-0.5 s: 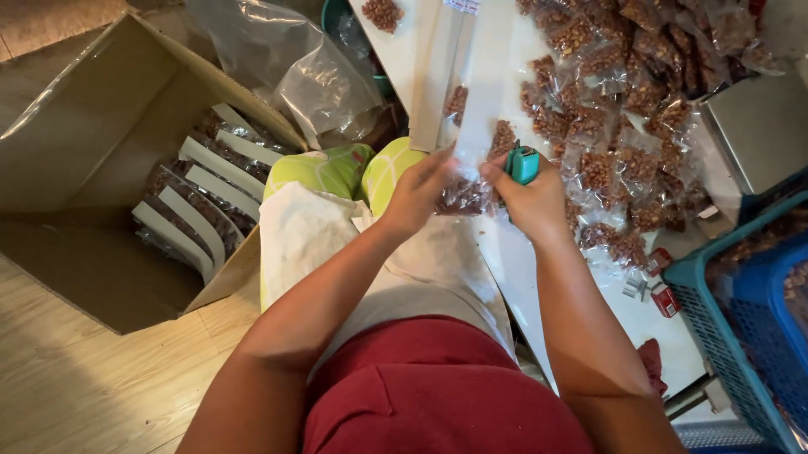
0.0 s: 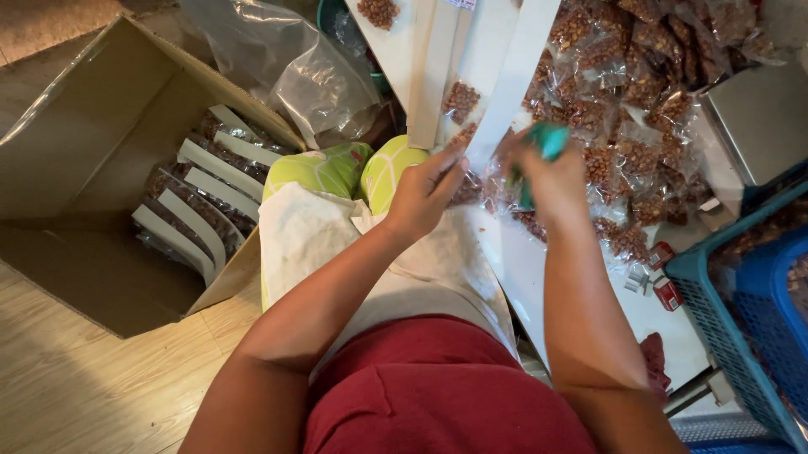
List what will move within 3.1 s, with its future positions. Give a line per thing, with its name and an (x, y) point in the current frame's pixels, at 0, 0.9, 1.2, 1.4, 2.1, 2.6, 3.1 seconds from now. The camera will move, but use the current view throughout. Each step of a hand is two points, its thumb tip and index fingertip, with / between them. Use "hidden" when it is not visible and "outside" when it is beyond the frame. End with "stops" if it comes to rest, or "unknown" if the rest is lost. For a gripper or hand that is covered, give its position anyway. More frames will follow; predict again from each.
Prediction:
teal stapler: (538, 154) (529, 166) (549, 161) (540, 160) (521, 146) (514, 124) (505, 159)
white cardboard strip with peanut packets attached: (505, 101) (462, 108) (428, 111) (445, 107) (477, 98) (504, 86) (438, 97)
small clear packet of peanuts: hidden (495, 188) (493, 183) (495, 190) (471, 188) (477, 175) (439, 174)
left hand: (463, 164)/(466, 144) (438, 176)/(438, 170) (426, 173)/(415, 172) (440, 172)/(424, 169) (461, 157)/(465, 148) (467, 158)/(472, 120) (432, 138)/(429, 153)
right hand: (507, 137)/(515, 137) (527, 180)/(529, 152) (526, 183)/(535, 172) (523, 186)/(527, 175) (477, 159)/(496, 153) (557, 74)/(526, 68) (487, 163)/(483, 164)

